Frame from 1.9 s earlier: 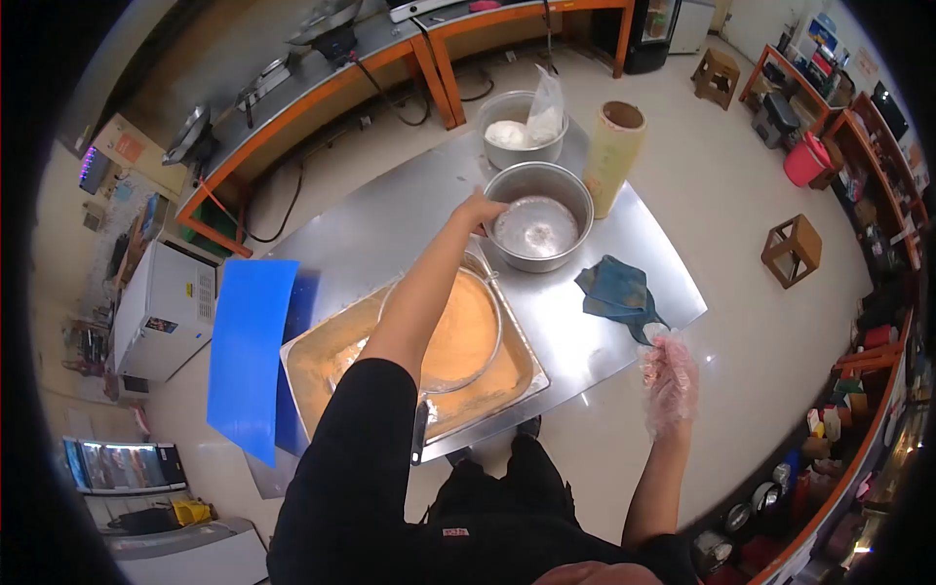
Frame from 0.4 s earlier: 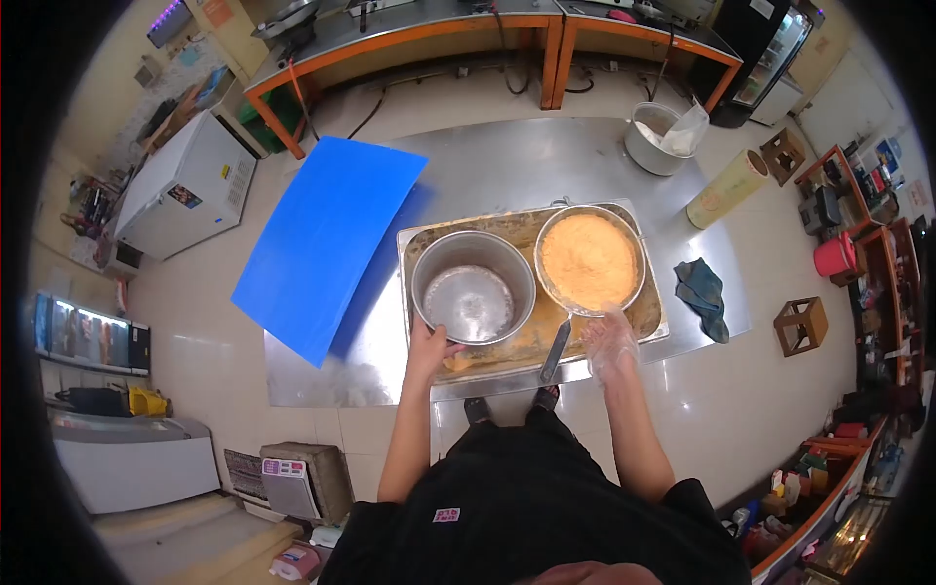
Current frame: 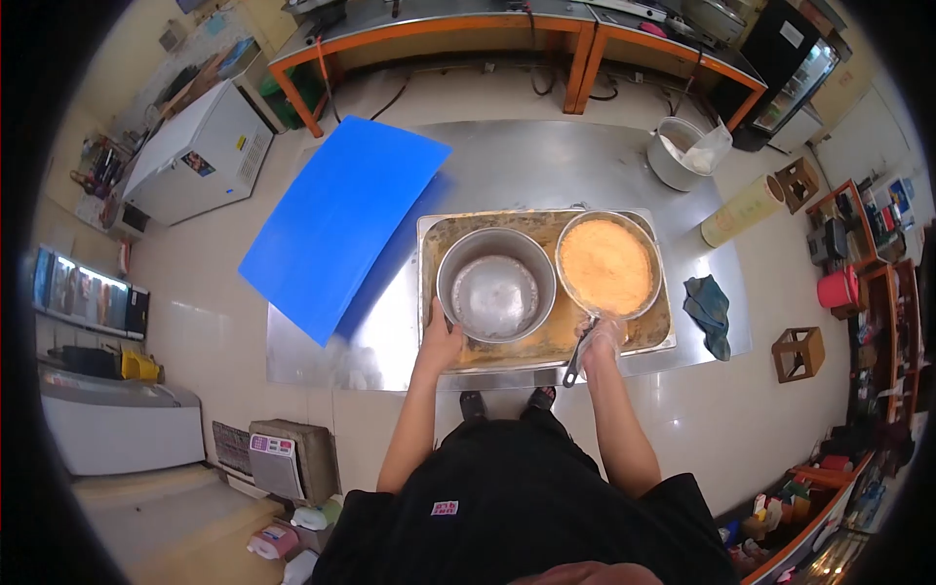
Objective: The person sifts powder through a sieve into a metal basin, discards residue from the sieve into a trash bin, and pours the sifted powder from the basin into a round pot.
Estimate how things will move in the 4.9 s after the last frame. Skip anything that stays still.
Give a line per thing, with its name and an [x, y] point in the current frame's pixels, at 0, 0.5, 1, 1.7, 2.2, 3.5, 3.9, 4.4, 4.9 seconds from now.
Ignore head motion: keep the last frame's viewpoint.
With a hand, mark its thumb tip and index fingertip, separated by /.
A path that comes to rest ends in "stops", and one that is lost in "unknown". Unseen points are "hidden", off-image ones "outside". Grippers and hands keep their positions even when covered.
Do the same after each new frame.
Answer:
round metal pot: [496, 285] [496, 286] [508, 287] [522, 284] [525, 289] [558, 297] [553, 300] [559, 298] [563, 296]
round metal sieve with black handle: [607, 266] [547, 276] [519, 280] [524, 275] [526, 285] [561, 294] [557, 298] [573, 296] [593, 289]
left hand: [457, 327]/[435, 298] [461, 322]/[459, 301] [457, 316]/[463, 298] [474, 254]/[471, 249] [473, 263]/[472, 247] [497, 278]/[495, 280] [500, 287]/[490, 285] [511, 290]/[504, 285] [520, 288]/[515, 284]
right hand: [606, 305]/[599, 307] [569, 326]/[568, 331] [550, 314]/[548, 326] [576, 279]/[582, 279] [577, 282]/[581, 285] [610, 274]/[610, 283] [616, 296]/[621, 308] [629, 263]/[622, 264] [622, 243]/[613, 246]

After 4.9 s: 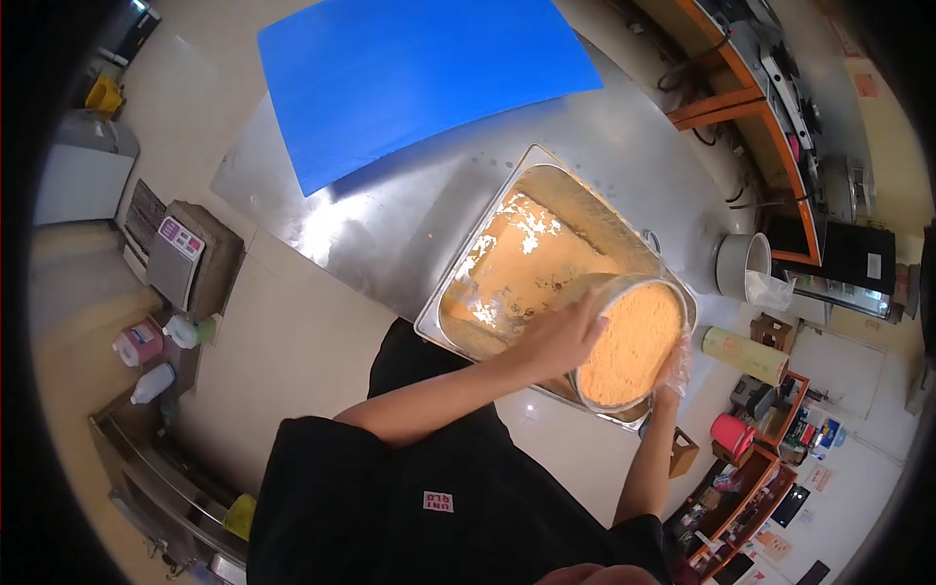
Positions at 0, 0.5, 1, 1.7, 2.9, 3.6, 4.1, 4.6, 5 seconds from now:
round metal pot: [611, 336] [598, 318] [594, 319] [572, 311] stops
round metal sieve with black handle: [632, 344] [608, 318] [600, 319] [584, 310] [596, 319] [640, 351] [601, 336] [609, 338] [629, 338]
left hand: [600, 318]/[588, 299] [583, 282]/[566, 272] [558, 283]/[547, 271] [536, 257]/[521, 245] [510, 294]/[511, 289] [523, 314]/[526, 303] [540, 306]/[543, 302] [526, 300]/[532, 288] [523, 299]/[530, 286]
right hand: [684, 330]/[670, 317] [666, 329]/[656, 317] [669, 320]/[654, 309] [626, 348]/[620, 359] [626, 371]/[617, 384] [633, 407]/[619, 417] [608, 393]/[593, 399] [606, 393]/[594, 404] [618, 394]/[608, 405]

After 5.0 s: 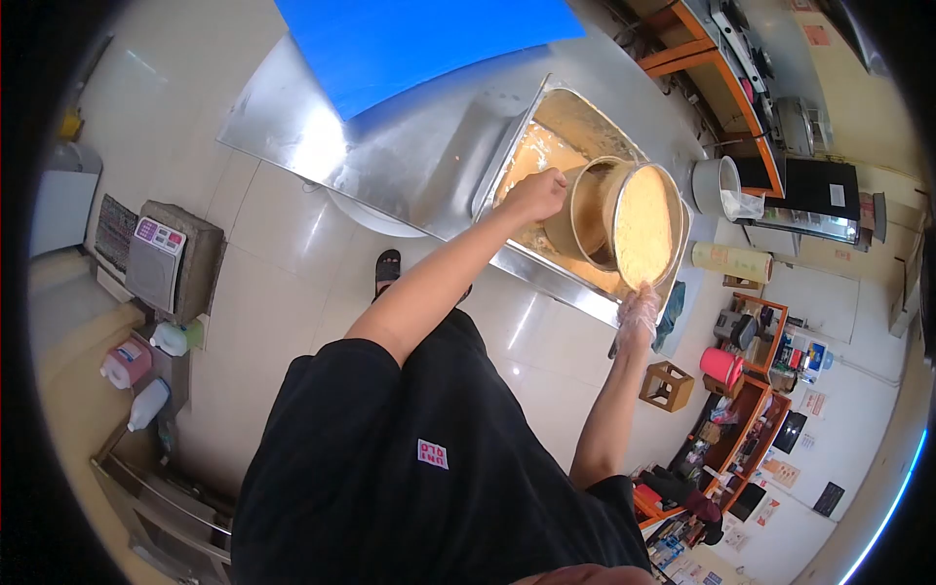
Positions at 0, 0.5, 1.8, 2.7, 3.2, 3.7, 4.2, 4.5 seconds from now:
left hand: [559, 192]/[560, 185] [559, 187]/[561, 180] [560, 183]/[561, 179] [557, 184]/[558, 176] [555, 184]/[557, 174] [556, 170]/[554, 167] stops

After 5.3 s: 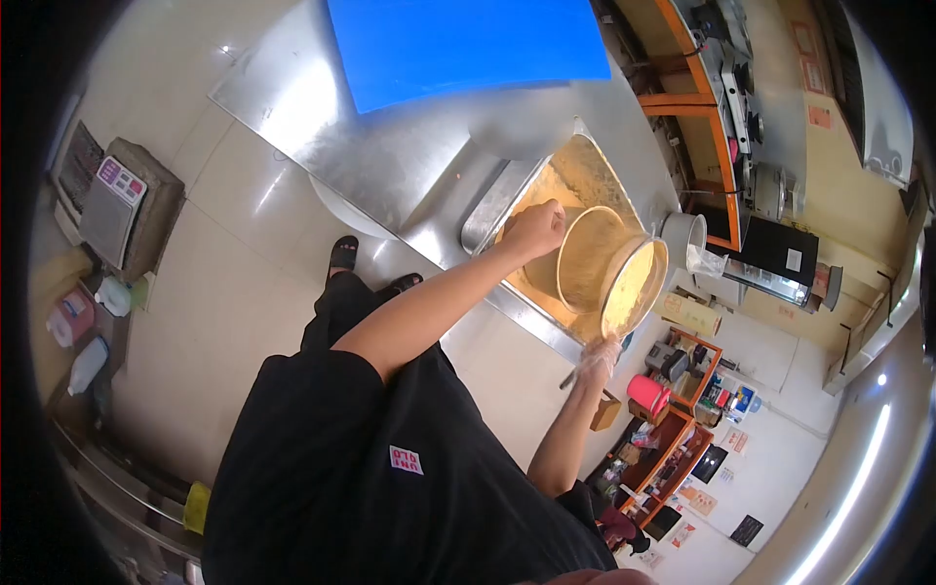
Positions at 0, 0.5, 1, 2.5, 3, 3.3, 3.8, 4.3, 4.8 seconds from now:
round metal sieve with black handle: [632, 288] [632, 284] [629, 282] [625, 288] [613, 288] [618, 283] [610, 264] [607, 273] [604, 275]
left hand: [559, 221]/[559, 218] [561, 190]/[562, 196] [561, 243]/[555, 243] [546, 175]/[567, 194] [543, 172]/[567, 188] [554, 183]/[565, 196] [601, 250]/[587, 240] [563, 234]/[561, 224] [554, 229]/[561, 220]
right hand: [610, 330]/[606, 333] [612, 329]/[605, 335] [614, 329]/[606, 334] [611, 337]/[604, 339] [607, 337]/[602, 343] [614, 325]/[607, 333] [626, 312]/[617, 319] [625, 311]/[619, 317] [616, 325]/[618, 311]

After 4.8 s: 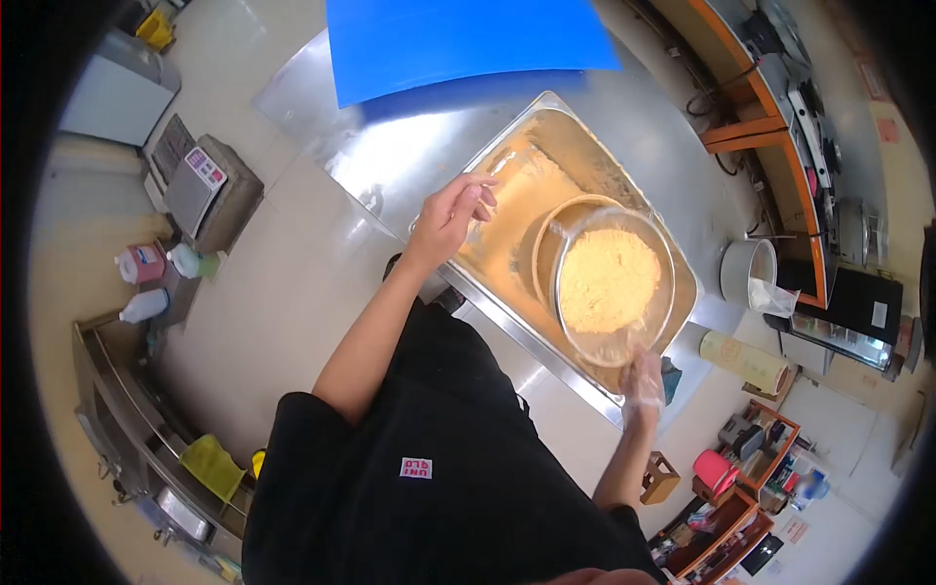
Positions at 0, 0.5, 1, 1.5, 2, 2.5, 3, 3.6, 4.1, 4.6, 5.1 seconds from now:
round metal sieve with black handle: [614, 287] [625, 274] [627, 282] [639, 296] [630, 300] [630, 297] [618, 273] [629, 298] [614, 266] [609, 255] [608, 276]
left hand: [475, 185]/[494, 181] [454, 179]/[480, 177] [447, 177]/[471, 176] [442, 177]/[470, 177] [443, 178]/[471, 177] [445, 174]/[473, 171] [453, 187]/[480, 187] [445, 166]/[475, 168] [457, 180]/[483, 181] [461, 181]/[487, 182] [472, 178]/[494, 185]
right hand: [626, 351]/[633, 335] [643, 337]/[630, 349] [632, 344]/[625, 354] [639, 343]/[637, 334] [634, 361]/[621, 368] [640, 348]/[629, 357] [635, 355]/[621, 361] [645, 363]/[637, 372] [632, 350]/[623, 351] [627, 340]/[619, 342] [622, 341]/[618, 352]

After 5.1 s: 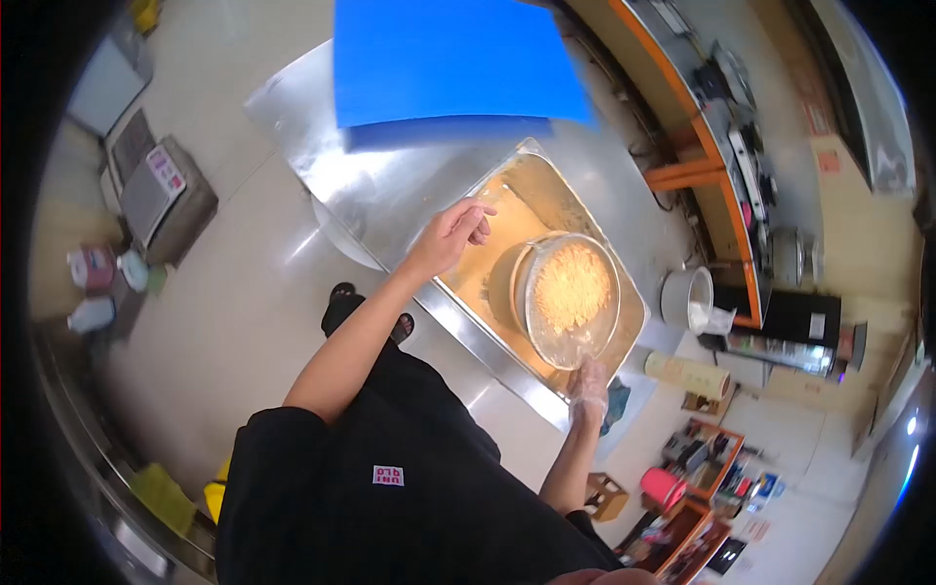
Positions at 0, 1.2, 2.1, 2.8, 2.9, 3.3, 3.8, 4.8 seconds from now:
round metal sieve with black handle: [570, 301] [601, 321] [596, 323] [592, 321] [584, 306] [582, 300] [576, 320] [579, 281]
left hand: [478, 210]/[492, 217] [485, 224]/[495, 238] [485, 221]/[495, 234] [542, 169]/[542, 152] [557, 194]/[549, 167] [580, 254]/[576, 221] [517, 202]/[516, 177] [547, 242]/[540, 207]
right hand: [585, 357]/[581, 367] [591, 369]/[581, 371] [588, 373]/[578, 371] [566, 365]/[557, 370] [558, 354]/[549, 358] [578, 364]/[561, 371] [603, 358]/[590, 364] [596, 343]/[582, 351]

